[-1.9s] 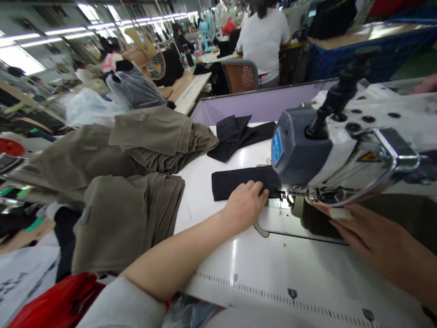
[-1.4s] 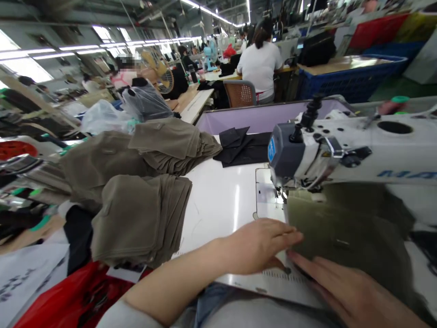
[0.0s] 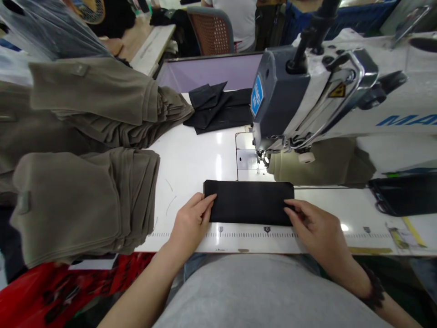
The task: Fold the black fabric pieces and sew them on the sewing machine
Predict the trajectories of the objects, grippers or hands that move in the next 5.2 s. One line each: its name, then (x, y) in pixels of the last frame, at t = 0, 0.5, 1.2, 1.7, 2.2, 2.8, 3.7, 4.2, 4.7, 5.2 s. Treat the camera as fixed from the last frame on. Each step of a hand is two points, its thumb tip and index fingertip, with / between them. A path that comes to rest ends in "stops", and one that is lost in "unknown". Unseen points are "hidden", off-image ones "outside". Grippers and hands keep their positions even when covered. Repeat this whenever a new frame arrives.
black and olive fabric piece: (249, 202) (242, 206) (243, 207) (244, 207) (247, 207) (245, 208) (248, 210) (248, 210) (251, 211) (244, 209)
right hand: (289, 209)/(286, 203) (284, 213)/(279, 206) (286, 212)/(281, 203) (287, 214)/(279, 203) (287, 219)/(277, 207) (284, 215)/(277, 206) (282, 218)/(277, 207) unknown

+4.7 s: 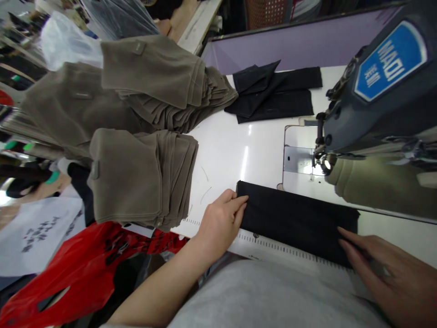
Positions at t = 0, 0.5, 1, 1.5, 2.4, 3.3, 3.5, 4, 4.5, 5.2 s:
black and olive fabric piece: (295, 222) (290, 217) (290, 217) (290, 217) (292, 219) (284, 217) (290, 204) (295, 153) (296, 143) (298, 142)
left hand: (243, 203)/(249, 198) (246, 203)/(249, 196) (246, 203)/(249, 196) (245, 202)/(249, 197) (272, 213)/(282, 205) (279, 234)/(269, 187) (268, 203)/(272, 169) (303, 185)/(302, 163) (307, 177)/(306, 157) (307, 176)/(307, 156)
right hand: (345, 249)/(338, 233) (352, 246)/(342, 232) (354, 246)/(340, 233) (353, 245)/(338, 227) (333, 241)/(307, 224) (300, 242)/(297, 210) (316, 236)/(308, 208) (321, 201)/(311, 185) (327, 193)/(318, 179) (327, 192)/(318, 179)

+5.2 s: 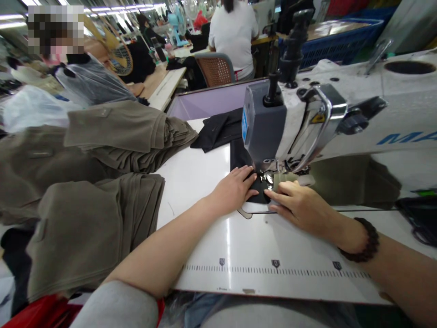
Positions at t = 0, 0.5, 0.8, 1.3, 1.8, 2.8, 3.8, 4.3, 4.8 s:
black and olive fabric piece: (245, 166) (244, 163) (246, 168) (244, 161) (243, 156) (228, 198) (224, 174) (223, 169) (215, 163)
left hand: (258, 192)/(256, 175) (258, 191)/(255, 173) (258, 202)/(262, 200) (258, 190)/(260, 187) (257, 184)/(259, 180) (258, 221)/(264, 213) (255, 186)/(259, 182) (253, 181)/(258, 178) (205, 156)/(201, 126)
right hand: (272, 203)/(266, 193) (270, 203)/(266, 192) (272, 209)/(267, 199) (269, 201)/(266, 191) (269, 201)/(265, 191) (276, 223)/(273, 217) (271, 204)/(266, 193) (282, 193)/(294, 190) (289, 195)/(298, 196)

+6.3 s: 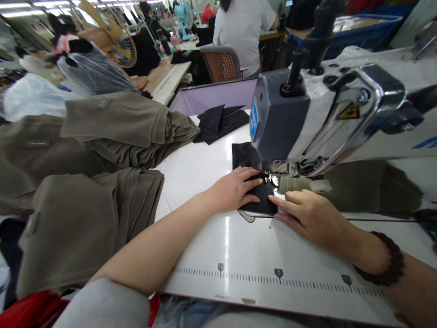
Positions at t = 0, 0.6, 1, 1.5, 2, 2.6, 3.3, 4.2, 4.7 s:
black and olive fabric piece: (252, 177) (251, 176) (249, 167) (247, 156) (246, 154) (233, 166) (233, 195) (226, 173) (226, 172)
left hand: (260, 201)/(262, 181) (262, 212)/(265, 207) (262, 200)/(264, 193) (260, 190)/(264, 181) (260, 188)/(263, 179) (264, 201)/(260, 188) (269, 220)/(266, 215) (260, 187)/(264, 181) (256, 185)/(263, 180)
right hand: (278, 213)/(271, 200) (278, 220)/(272, 210) (275, 211)/(270, 197) (274, 208)/(271, 195) (275, 207)/(271, 195) (278, 207)/(272, 198) (279, 225)/(277, 220) (304, 198)/(315, 199) (323, 192)/(324, 196)

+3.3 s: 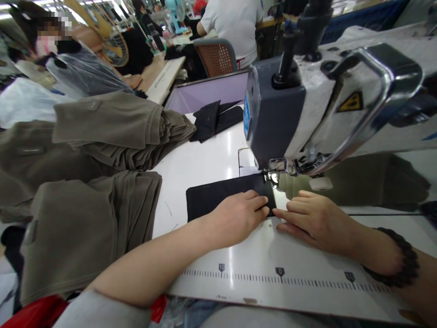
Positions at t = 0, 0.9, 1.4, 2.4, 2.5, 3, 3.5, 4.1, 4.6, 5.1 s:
black and olive fabric piece: (230, 196) (224, 173) (223, 172) (225, 144) stops
black and olive fabric piece: (352, 179) (352, 179) (351, 180) (360, 213) (360, 245) (271, 250) (258, 229) (252, 231) stops
left hand: (269, 218)/(266, 213) (259, 185)/(263, 179) (255, 183)/(263, 177) (235, 167)/(240, 163) (253, 191)/(259, 175) (221, 257)/(233, 258) (213, 226)/(208, 205) (213, 234)/(220, 221) stops
right hand: (279, 224)/(277, 218) (305, 195)/(316, 195) (325, 188)/(326, 193) (376, 274)/(347, 278) (362, 314)/(330, 318) outside/(325, 274) (308, 250)/(303, 225) (301, 245)/(294, 235) (299, 244)/(293, 231) (300, 240)/(294, 221)

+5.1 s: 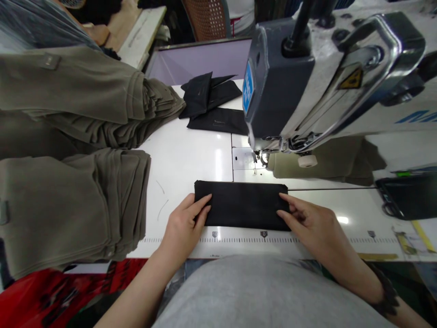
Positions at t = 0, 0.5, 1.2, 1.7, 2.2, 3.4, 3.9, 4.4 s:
black and olive fabric piece: (241, 205) (242, 205) (249, 208) (244, 207) (244, 204) (239, 153) (239, 146) (240, 144)
left hand: (207, 206)/(212, 195) (206, 205)/(212, 195) (203, 204)/(208, 193) (217, 205)/(227, 200) (247, 214)/(236, 189) (255, 185)/(248, 161) (256, 176)/(249, 154) (255, 174)/(249, 154)
right hand: (282, 210)/(278, 196) (281, 209)/(281, 191) (284, 213)/(285, 194) (272, 207)/(285, 204) (252, 218)/(247, 198) (262, 188)/(254, 177) (265, 184)/(258, 173) (263, 183)/(257, 172)

